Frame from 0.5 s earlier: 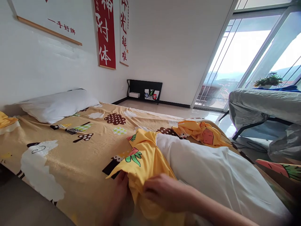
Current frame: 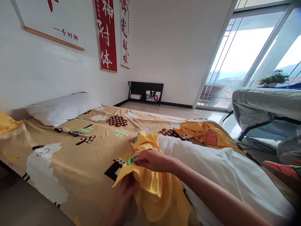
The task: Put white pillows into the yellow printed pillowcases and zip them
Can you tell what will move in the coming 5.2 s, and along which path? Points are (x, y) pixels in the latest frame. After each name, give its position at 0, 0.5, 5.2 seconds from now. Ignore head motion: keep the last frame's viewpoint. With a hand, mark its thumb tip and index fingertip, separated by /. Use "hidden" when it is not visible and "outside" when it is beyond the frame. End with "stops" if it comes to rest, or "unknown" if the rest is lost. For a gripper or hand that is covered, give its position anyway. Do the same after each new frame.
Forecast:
left hand: (137, 179)/(137, 171) (138, 176)/(138, 174) (141, 185)/(139, 179)

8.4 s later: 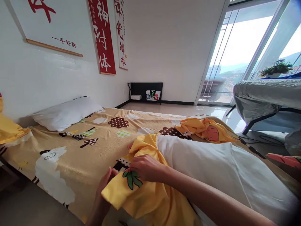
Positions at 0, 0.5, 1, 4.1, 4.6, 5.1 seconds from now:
yellow carrot-print pillowcase: (150, 187) (150, 180) (151, 180) (144, 129) (147, 143) (165, 150)
white pillow: (219, 176) (218, 178) (216, 177) (237, 179) (254, 194) (243, 185)
left hand: (116, 167)/(118, 180) (142, 162)/(139, 165) (147, 173)/(147, 164) (180, 146)/(183, 146) (196, 176)/(199, 170) (105, 148)/(96, 140)
right hand: (131, 168)/(133, 169) (155, 151)/(160, 151) (173, 138)/(178, 144) (181, 152)/(175, 152) (157, 125)/(156, 117) (183, 119)/(193, 131)

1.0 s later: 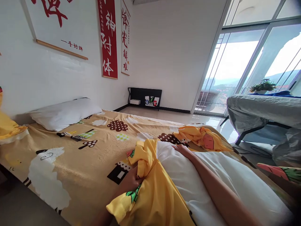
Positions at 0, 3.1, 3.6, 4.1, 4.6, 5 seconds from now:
yellow carrot-print pillowcase: (151, 185) (147, 134) (150, 147) (168, 155) (174, 159) (180, 152)
white pillow: (214, 183) (232, 182) (247, 195) (238, 188) (242, 191) (248, 200)
left hand: (148, 178)/(148, 168) (181, 152)/(184, 152) (196, 181)/(198, 175) (114, 150)/(106, 141) unknown
right hand: (173, 144)/(177, 150) (182, 157)/(176, 157) (160, 130)/(159, 123) (186, 126)/(194, 137) (196, 131)/(202, 140) (214, 130)/(220, 142)

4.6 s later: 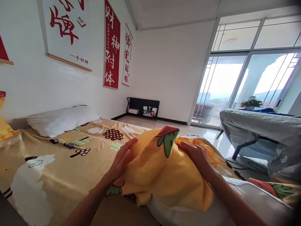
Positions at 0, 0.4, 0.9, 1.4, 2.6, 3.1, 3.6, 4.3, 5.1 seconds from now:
yellow carrot-print pillowcase: (162, 169) (166, 161) (155, 165) (159, 177) (153, 167) (154, 166) (159, 167) (159, 161) (160, 160)
white pillow: (221, 202) (216, 206) (212, 204) (209, 207) (213, 201) (213, 199) (218, 200) (214, 196) (215, 200)
right hand: (182, 142)/(188, 151) (196, 141)/(203, 153) (180, 149)/(186, 159) (179, 157)/(184, 167) (153, 186)/(149, 183) (170, 184)/(168, 188) (173, 183)/(173, 189) (174, 176)/(172, 178) (162, 174)/(158, 169)

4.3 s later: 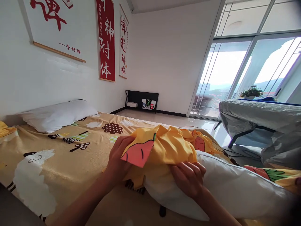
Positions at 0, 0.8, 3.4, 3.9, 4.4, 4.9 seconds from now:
yellow carrot-print pillowcase: (158, 152) (159, 152) (153, 148) (153, 149) (153, 147) (140, 137)
white pillow: (214, 185) (215, 189) (210, 178) (210, 178) (208, 181) (200, 178)
left hand: (135, 149)/(136, 138) (137, 149)/(136, 150) unknown
right hand: (173, 166)/(171, 168) (161, 165)/(157, 160) (148, 163)/(150, 171) (156, 162)/(158, 169) (180, 152)/(180, 150) (196, 158)/(200, 145)

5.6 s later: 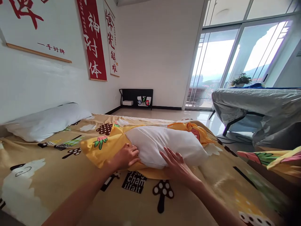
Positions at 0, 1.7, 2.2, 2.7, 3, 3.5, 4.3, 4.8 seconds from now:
yellow carrot-print pillowcase: (112, 148) (111, 158) (111, 157) (113, 156) (113, 157) (109, 159) (107, 146) (109, 146)
white pillow: (162, 146) (166, 152) (165, 158) (164, 159) (165, 168) (163, 169) (170, 183) (172, 186)
left hand: (138, 159)/(138, 156) (162, 166)/(159, 169) (140, 153)/(132, 159) (142, 153)/(142, 154) (143, 146)/(142, 141) (136, 149)/(138, 147) (142, 156)/(140, 152) (149, 159)/(153, 156)
right hand: (169, 168)/(160, 154) (140, 154)/(136, 155) (164, 179)/(149, 168) (139, 171)/(141, 171) (134, 198)/(136, 196) unknown

